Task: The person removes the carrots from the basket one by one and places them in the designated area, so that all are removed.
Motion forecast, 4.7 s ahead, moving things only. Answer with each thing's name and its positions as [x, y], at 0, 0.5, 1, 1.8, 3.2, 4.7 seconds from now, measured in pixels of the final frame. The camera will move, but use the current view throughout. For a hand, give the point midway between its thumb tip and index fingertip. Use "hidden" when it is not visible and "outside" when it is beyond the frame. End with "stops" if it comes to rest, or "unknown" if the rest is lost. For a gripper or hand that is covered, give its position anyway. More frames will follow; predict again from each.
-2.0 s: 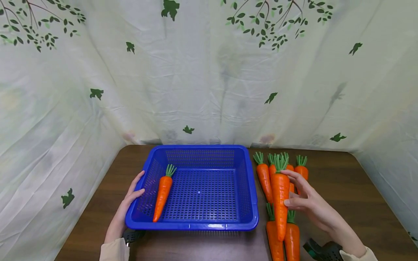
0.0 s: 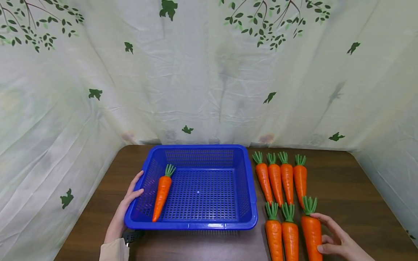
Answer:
right hand: [309, 228] [304, 236] [299, 232] [307, 220] [244, 183] [190, 175]

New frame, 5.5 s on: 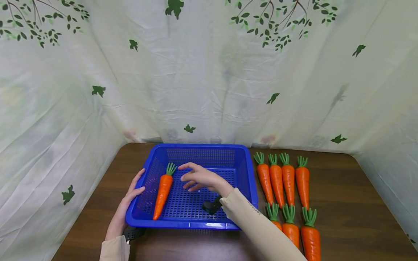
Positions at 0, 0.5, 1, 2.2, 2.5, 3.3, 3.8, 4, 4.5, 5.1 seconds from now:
orange toy carrot with green top: [164, 190] [164, 190] [164, 190] [163, 190] [164, 185] [177, 175] [190, 173] [196, 172] [209, 176] [234, 179]
right hand: [174, 174] [168, 174] [164, 178] [157, 180] [157, 174] [170, 163] unknown

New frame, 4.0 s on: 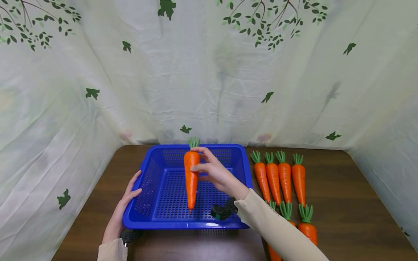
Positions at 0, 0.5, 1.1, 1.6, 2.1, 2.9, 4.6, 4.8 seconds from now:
orange toy carrot with green top: [192, 173] [205, 175] [229, 179] [247, 187] [265, 197] [291, 211] [329, 234] [328, 237]
right hand: [185, 159] [198, 161] [223, 162] [241, 171] [259, 178] [286, 192] [325, 225] [323, 228]

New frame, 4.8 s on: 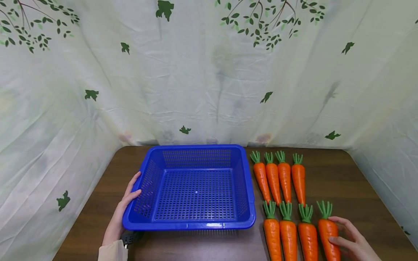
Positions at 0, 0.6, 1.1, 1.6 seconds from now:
right hand: [324, 227] [314, 228] [315, 226] unknown

